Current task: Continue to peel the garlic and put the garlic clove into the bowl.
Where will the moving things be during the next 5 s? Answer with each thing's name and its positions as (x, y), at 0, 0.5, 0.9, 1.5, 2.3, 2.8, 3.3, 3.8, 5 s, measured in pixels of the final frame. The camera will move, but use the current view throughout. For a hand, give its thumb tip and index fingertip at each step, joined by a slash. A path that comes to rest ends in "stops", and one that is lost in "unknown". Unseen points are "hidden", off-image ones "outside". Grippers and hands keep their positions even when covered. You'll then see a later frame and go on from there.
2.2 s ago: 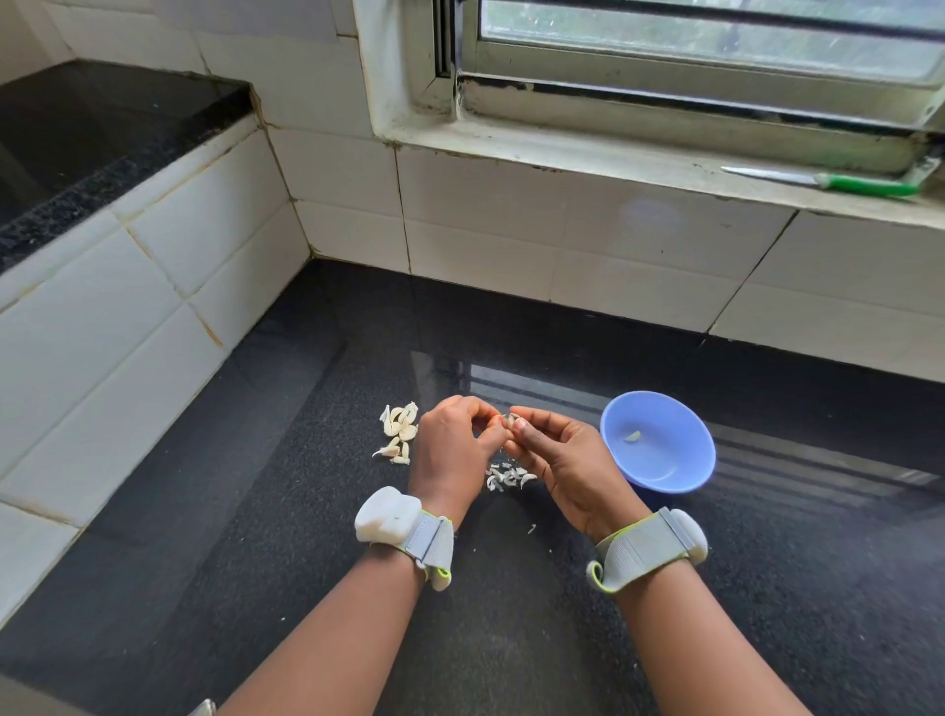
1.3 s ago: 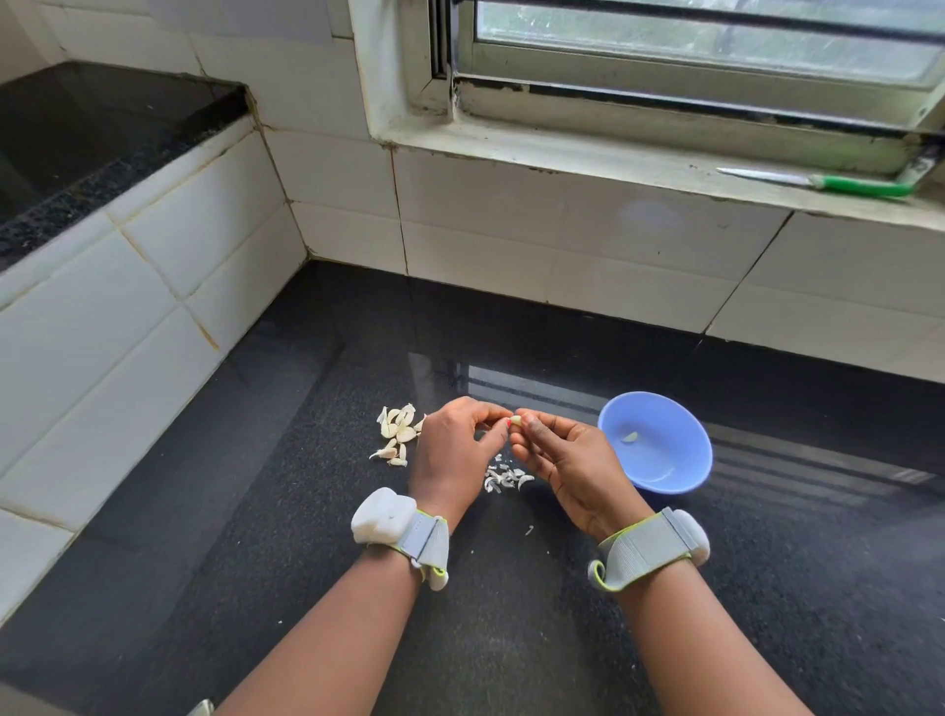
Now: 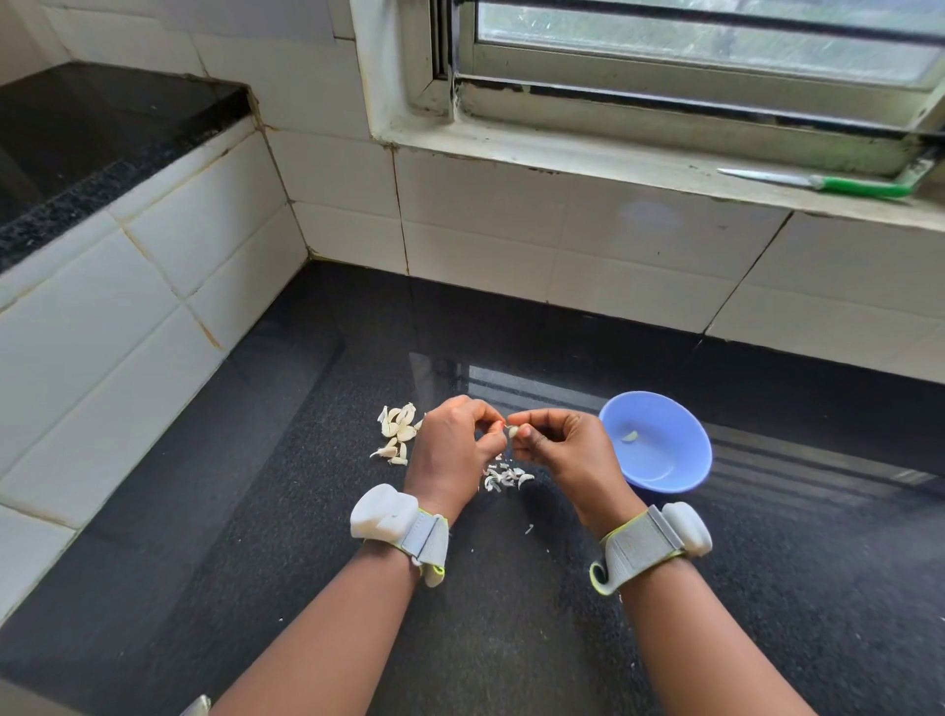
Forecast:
small garlic clove: (512, 431) (521, 422) (529, 416) (564, 402) (612, 426) (638, 439) stops
garlic clove: hidden hidden hidden hidden hidden (421, 421) (420, 414) (477, 441) (491, 450)
left hand: (499, 424)/(501, 427) (494, 427)/(495, 431) (512, 430)/(507, 424) (509, 429)/(522, 424) (484, 452)/(484, 451) (398, 455)/(398, 443) (417, 458)/(423, 446) (475, 442)/(480, 426) (488, 446)/(498, 437)
right hand: (515, 429)/(508, 421) (521, 423)/(519, 410) (535, 415)/(529, 409) (578, 403)/(575, 396) (550, 413)/(529, 404) (476, 437)/(452, 435) (426, 413)/(423, 415) (479, 450)/(480, 443) (505, 443)/(504, 446)

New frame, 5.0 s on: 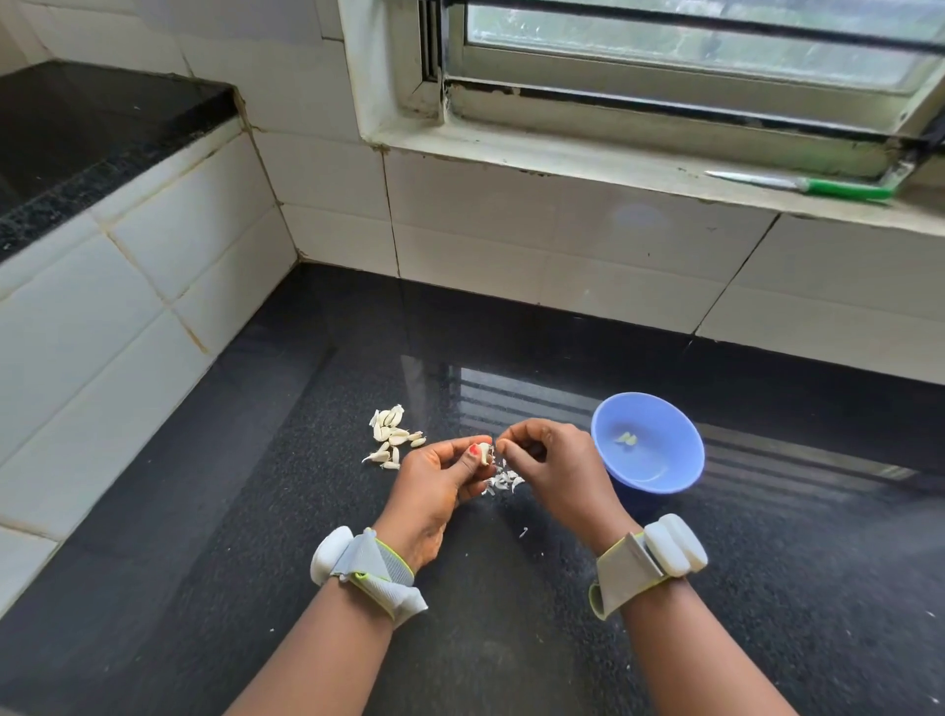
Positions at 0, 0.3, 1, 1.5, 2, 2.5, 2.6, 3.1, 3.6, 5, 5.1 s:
left hand: (481, 449)/(492, 440) (479, 452)/(489, 439) (492, 448)/(507, 455) (481, 445)/(500, 460) (482, 450)/(493, 446) (487, 446)/(509, 461) (487, 447)/(508, 461) (492, 443)/(499, 432) (491, 451)/(492, 434) (497, 446)/(504, 448) (499, 446)/(504, 451)
right hand: (499, 446)/(497, 449) (510, 463)/(502, 459) (498, 447)/(493, 451) (494, 447)/(489, 445) (492, 441)/(486, 443) (496, 438)/(490, 443) (498, 436)/(492, 443) (493, 433)/(494, 434) (509, 435)/(507, 439) (505, 446)/(502, 433) (503, 446)/(502, 433)

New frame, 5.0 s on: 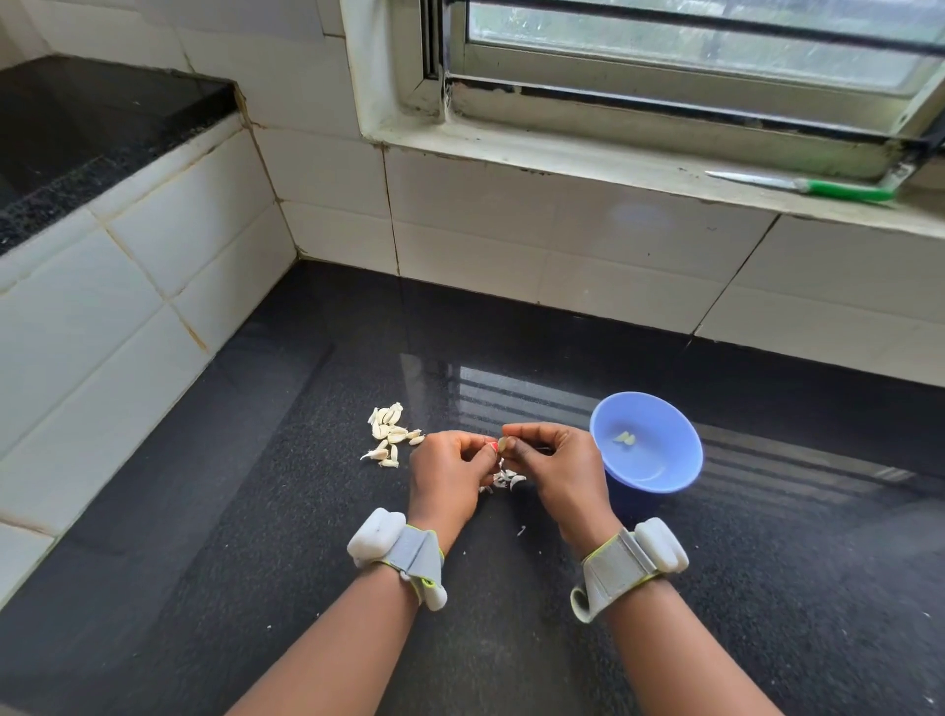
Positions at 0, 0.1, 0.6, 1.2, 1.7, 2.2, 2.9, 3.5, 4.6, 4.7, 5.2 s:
right hand: (503, 444)/(500, 431) (502, 445)/(501, 431) (509, 439)/(505, 428) (517, 440)/(517, 430) (509, 437)/(511, 436) (508, 435)/(505, 447) (513, 439)/(510, 452) (503, 431)/(506, 454) (505, 435)/(502, 435) (504, 436)/(501, 438) (516, 440)/(512, 448)

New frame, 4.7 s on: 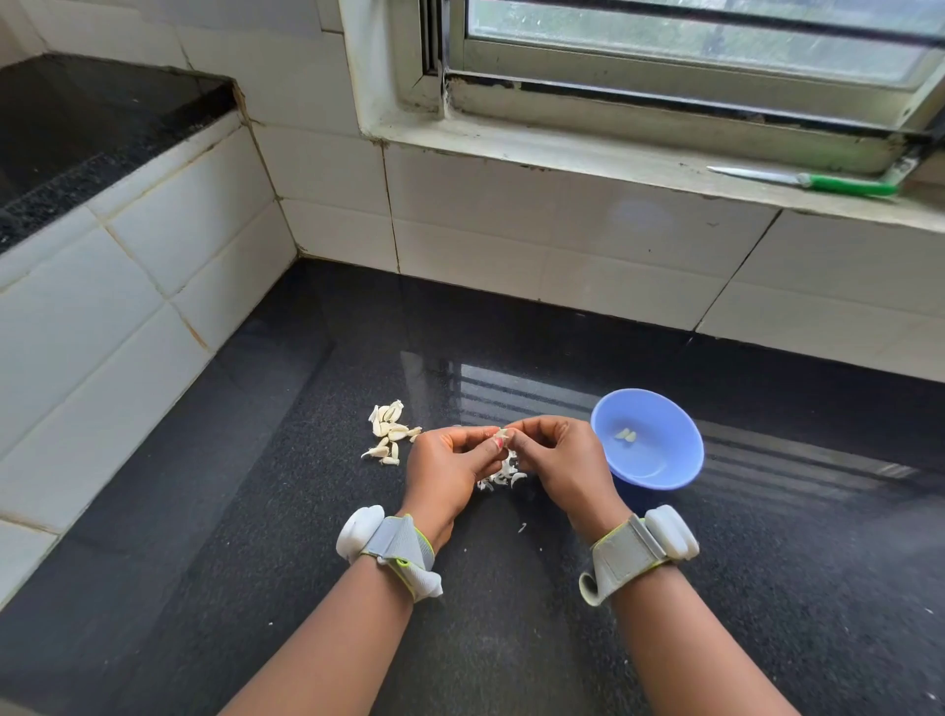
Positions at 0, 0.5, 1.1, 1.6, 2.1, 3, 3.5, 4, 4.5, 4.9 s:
left hand: (504, 439)/(504, 432) (501, 437)/(508, 429) (501, 438)/(500, 425) (498, 443)/(503, 431) (497, 444)/(495, 433) (500, 434)/(505, 432) (501, 432)/(500, 430) (496, 437)/(497, 438) (491, 439)/(491, 447) (488, 436)/(488, 441)
right hand: (504, 433)/(501, 435) (516, 437)/(512, 445) (536, 441)/(514, 433) (508, 437)/(504, 437) (524, 437)/(512, 426) (508, 438)/(504, 426) (502, 442)/(501, 432) (500, 443)/(499, 433) (504, 443)/(494, 423) (513, 438)/(506, 430)

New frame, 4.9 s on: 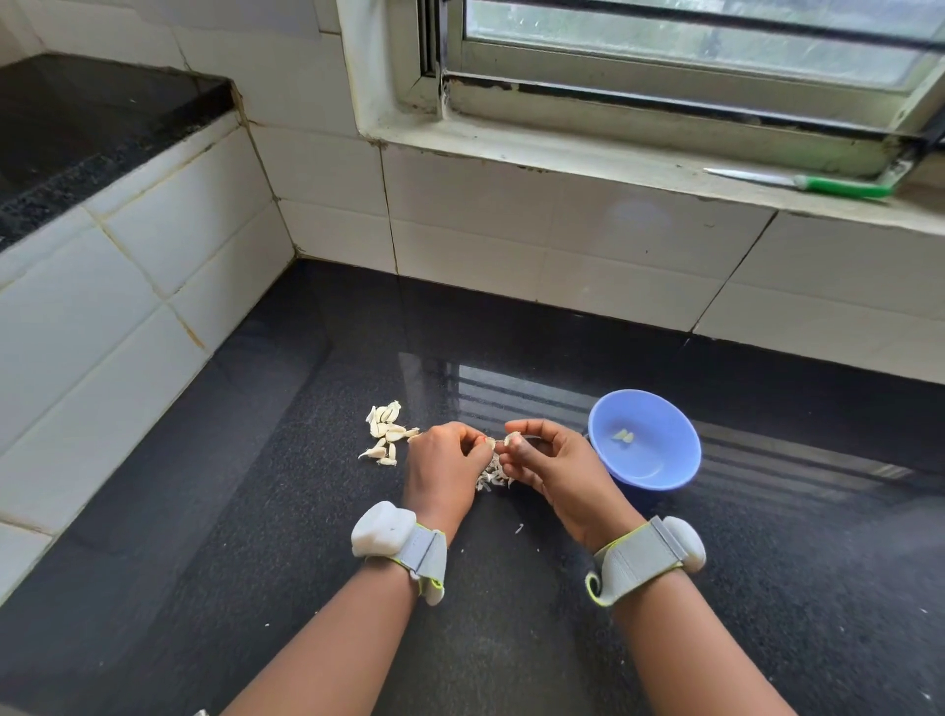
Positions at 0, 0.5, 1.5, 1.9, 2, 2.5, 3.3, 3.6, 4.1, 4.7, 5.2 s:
garlic clove: (512, 438) (522, 424) (507, 431) (500, 425) (504, 422) (510, 419) (511, 419) (507, 419) (505, 418) (513, 422) (512, 423)
left hand: (485, 437)/(486, 442) (489, 441)/(491, 443) (502, 428)/(501, 430) (488, 415)/(504, 426) (491, 419)/(504, 423) (507, 421)/(510, 422) (488, 415)/(497, 417) (496, 414)/(502, 410) (499, 414)/(506, 419) (506, 421)/(507, 419) (500, 415)/(501, 417)
right hand: (510, 439)/(503, 431) (527, 425)/(518, 420) (539, 430)/(518, 429) (505, 433)/(500, 415) (511, 430)/(505, 415) (509, 427)/(509, 418) (518, 428)/(512, 418) (515, 432)/(513, 419) (509, 421)/(507, 410) (513, 424)/(511, 408) (519, 427)/(511, 409)

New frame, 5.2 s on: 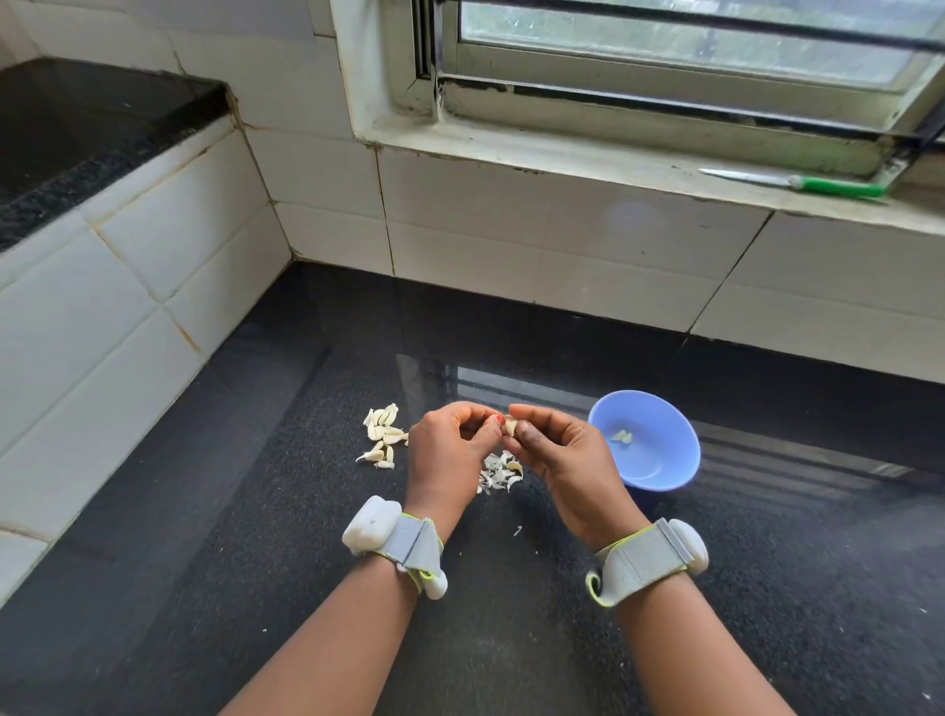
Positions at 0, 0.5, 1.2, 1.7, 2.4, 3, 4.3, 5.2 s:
garlic clove: (509, 425) (516, 419) (510, 415) (528, 417) (512, 412) (517, 415) (518, 424) (520, 427)
left hand: (497, 418)/(498, 419) (505, 416)/(507, 411) (503, 410)/(504, 413) (517, 420)/(520, 420) (506, 416)/(506, 419) (513, 413)/(514, 407) (514, 424)/(514, 427) (498, 421)/(500, 423)
right hand: (517, 429)/(508, 412) (523, 419)/(517, 408) (513, 417)/(514, 403) (530, 423)/(524, 402) (509, 420)/(514, 399) (518, 416)/(539, 392) (520, 425)/(538, 403) (527, 440)/(516, 419)

